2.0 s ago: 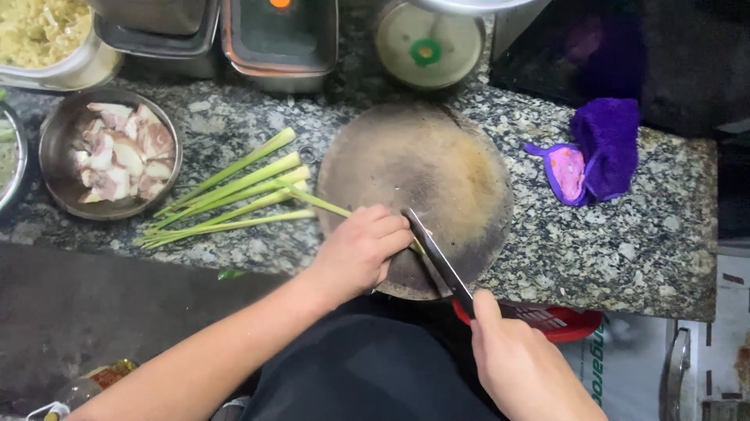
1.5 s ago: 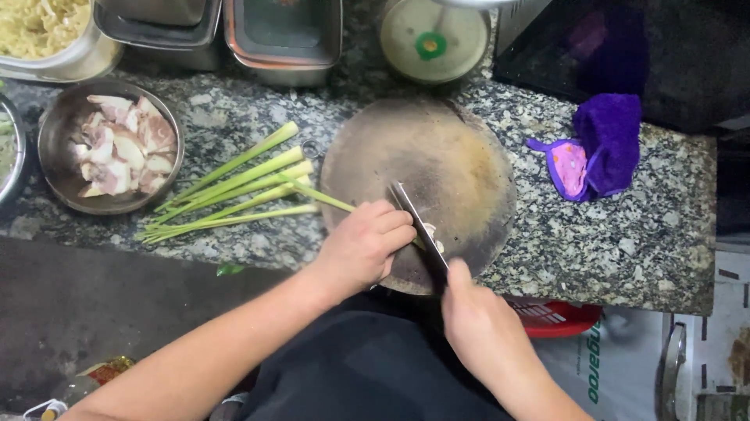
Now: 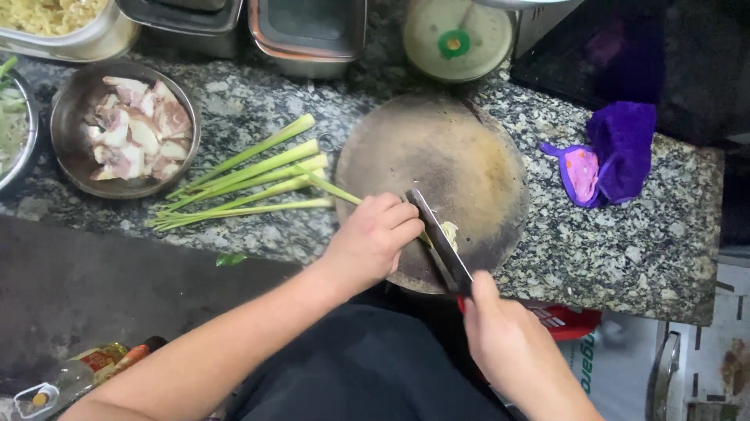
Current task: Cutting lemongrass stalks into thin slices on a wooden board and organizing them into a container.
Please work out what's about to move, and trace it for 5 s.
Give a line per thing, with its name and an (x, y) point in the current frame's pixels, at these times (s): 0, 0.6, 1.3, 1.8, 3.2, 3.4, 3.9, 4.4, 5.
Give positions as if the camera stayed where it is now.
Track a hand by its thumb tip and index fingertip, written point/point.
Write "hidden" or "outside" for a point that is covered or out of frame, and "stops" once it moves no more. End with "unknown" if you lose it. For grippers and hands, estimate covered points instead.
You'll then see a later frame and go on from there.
kitchen knife: (441, 242) (412, 204) (434, 236) (423, 226) (391, 196) (405, 214) (394, 201) (389, 202) (396, 218)
left hand: (396, 232)/(415, 232) (390, 227)/(407, 231) (385, 225)/(401, 227) (385, 225)/(403, 224) (385, 222)/(390, 220) (380, 222)/(383, 223) (387, 226)/(390, 220) (379, 221)/(382, 217) (363, 211)/(371, 214)
right hand: (464, 300)/(476, 301) (451, 283)/(454, 259) (462, 298)/(478, 298) (456, 292)/(465, 286) (433, 266)/(436, 254) (438, 274)/(447, 263) (430, 273)/(437, 259) (430, 270)/(435, 258) (425, 275)/(439, 267)

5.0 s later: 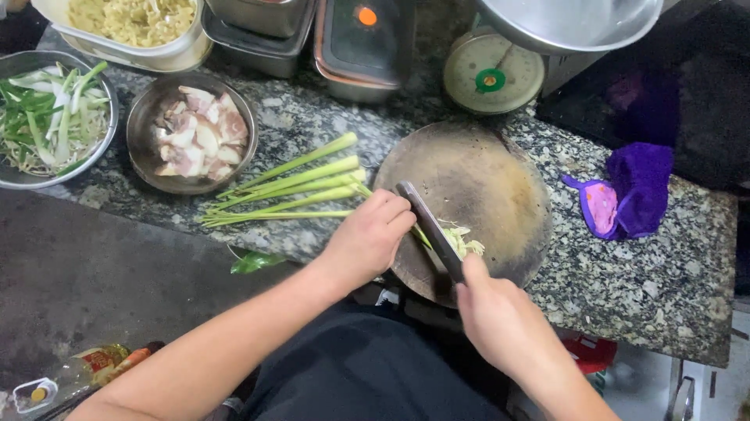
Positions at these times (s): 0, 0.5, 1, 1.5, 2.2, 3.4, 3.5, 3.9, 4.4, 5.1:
kitchen knife: (431, 232) (410, 205) (439, 235) (456, 247) (466, 250) (467, 274) (450, 245) (451, 248) (446, 238) (458, 266)
lemongrass stalk: (390, 213) (381, 203) hidden hidden (300, 147) stops
lemongrass stalk: (293, 164) (293, 164) (293, 164) (293, 164) (420, 242) (415, 225) (416, 226) (417, 226) (415, 227) (412, 230)
left hand: (403, 222)/(410, 225) (402, 219)/(399, 223) (325, 159)/(327, 162) (326, 156)/(316, 159) (418, 239)/(433, 247) (417, 258)/(446, 259) (417, 260)/(446, 259) (422, 260)/(446, 259) (422, 261)/(445, 259) (420, 249)/(442, 255)
right hand: (455, 287)/(469, 280) (439, 273)/(447, 267) (454, 294)/(472, 295) (465, 306)/(481, 304) (476, 310)/(492, 318) (492, 340)/(502, 341) (479, 321)/(484, 310) (477, 321)/(483, 316) (473, 312)/(478, 308) (473, 334)/(491, 336)

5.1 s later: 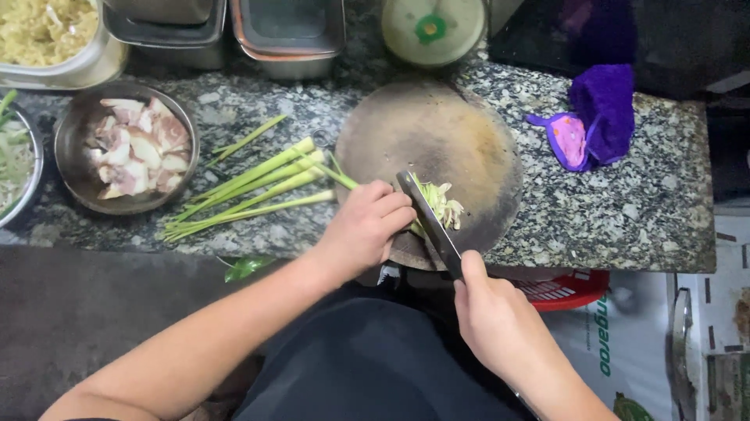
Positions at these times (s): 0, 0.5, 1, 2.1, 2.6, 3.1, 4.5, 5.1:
kitchen knife: (431, 225) (423, 217) (433, 224) (418, 214) (416, 210) (409, 207) (408, 201) (394, 195)
lemongrass stalk: (369, 196) (368, 194) (366, 192) (358, 192) (359, 191) (356, 189) (351, 192) (350, 191)
left hand: (389, 216)/(412, 217) (392, 215)/(411, 216) (387, 215)/(408, 215) (380, 208)/(399, 210) (376, 202)/(389, 206) (371, 203)/(385, 206) (370, 198)/(376, 207) (368, 200)/(376, 207)
right hand: (458, 289)/(475, 287) (452, 276)/(461, 268) (453, 286)/(468, 277) (445, 275)/(454, 265) (443, 277)/(453, 265) (434, 269)/(448, 265) (431, 259)/(437, 245) (425, 255)/(433, 246)

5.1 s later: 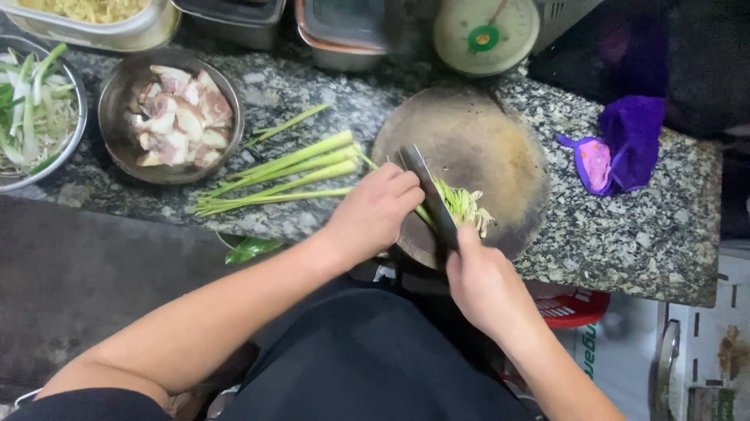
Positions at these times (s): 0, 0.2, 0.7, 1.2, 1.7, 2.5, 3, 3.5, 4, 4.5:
kitchen knife: (430, 195) (435, 207) (416, 175) (415, 174) (422, 187) (426, 199) (448, 207) (465, 209) (471, 231) (467, 232)
lemongrass stalk: (395, 187) (394, 188) (393, 184) (391, 182) (398, 187) (333, 152) (294, 132) stops
thin lemongrass stalk: (277, 199) (277, 199) (277, 199) (277, 199) (277, 199) (277, 199) (294, 193) (392, 184) stops
left hand: (408, 197)/(414, 205) (408, 196)/(412, 204) (408, 193)/(411, 200) (398, 187)/(404, 195) (394, 184)/(398, 193) (299, 123)/(305, 128) (333, 191)/(331, 205) (423, 218)/(437, 219) (412, 219)/(439, 219) (414, 217)/(436, 221)
right hand: (456, 258)/(463, 249) (456, 264)/(465, 255) (442, 246)/(451, 239) (443, 242)/(449, 235) (445, 249)/(454, 242) (440, 256)/(456, 262) (460, 267)/(475, 263) (479, 268)/(490, 266) (502, 292)/(521, 296) (494, 287)/(508, 290)

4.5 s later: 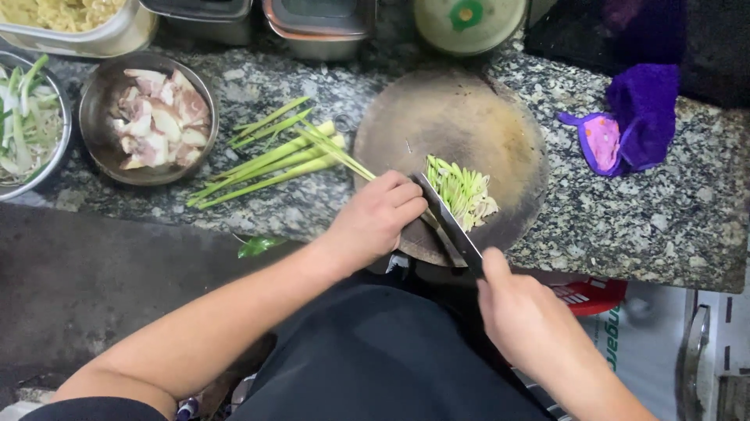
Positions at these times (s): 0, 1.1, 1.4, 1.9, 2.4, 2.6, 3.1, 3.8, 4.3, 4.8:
kitchen knife: (449, 223) (427, 198) (416, 181) (439, 219) (431, 209) (405, 178) (408, 190) (414, 199) (384, 168) (420, 208)
thin lemongrass stalk: (370, 177) (363, 177) (359, 177) (354, 177) (347, 176) (345, 174) (339, 172) (337, 169) (331, 161) hidden
left hand: (393, 210)/(415, 213) (397, 206)/(413, 214) (404, 209)/(413, 215) (400, 201)/(403, 205) (390, 205)/(397, 209) (398, 203)/(400, 208) (386, 196)/(390, 203) (377, 190)/(380, 197) (383, 188)/(379, 195) (294, 114)/(283, 133)
right hand: (477, 280)/(492, 283) (459, 269)/(471, 258) (450, 261)/(454, 236) (468, 287)/(477, 277) (455, 273)/(469, 261) (440, 256)/(445, 235) (439, 253)/(444, 236) (442, 261)/(452, 248) (419, 238)/(425, 227) (431, 271)/(445, 268)

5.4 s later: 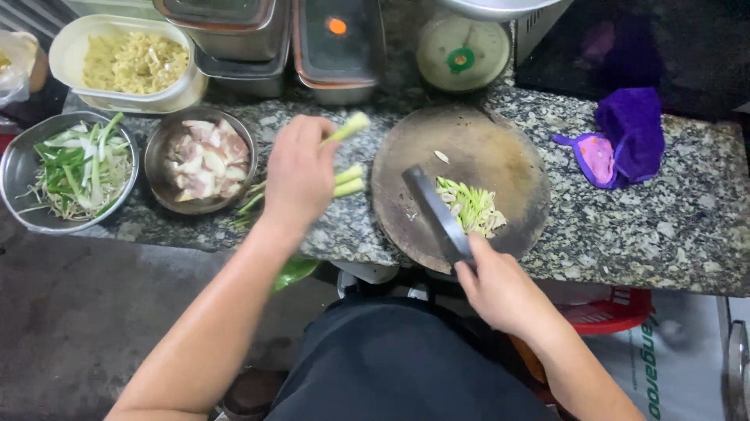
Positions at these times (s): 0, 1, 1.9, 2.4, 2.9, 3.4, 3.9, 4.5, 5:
kitchen knife: (438, 215) (470, 228) (463, 224) (442, 208) (451, 216) (434, 201) (439, 207) (447, 211) (431, 206)
lemongrass stalk: (309, 152) (385, 196) (383, 195) (379, 196) (382, 195) (379, 193) stops
left hand: (343, 144)/(338, 143) (434, 215)/(440, 216) (420, 217)/(439, 214) (430, 215)/(437, 216) (427, 210)/(435, 215) (422, 210)/(432, 215) (421, 209)/(431, 214) (416, 205)/(423, 208) (410, 206)/(421, 207)
right hand: (460, 268)/(468, 260) (512, 284)/(526, 286) (491, 279)/(506, 276) (477, 267)/(479, 256) (485, 276)/(492, 271) (471, 258)/(473, 245) (474, 263)/(479, 248) (474, 268)/(481, 258) (464, 258)/(469, 247)

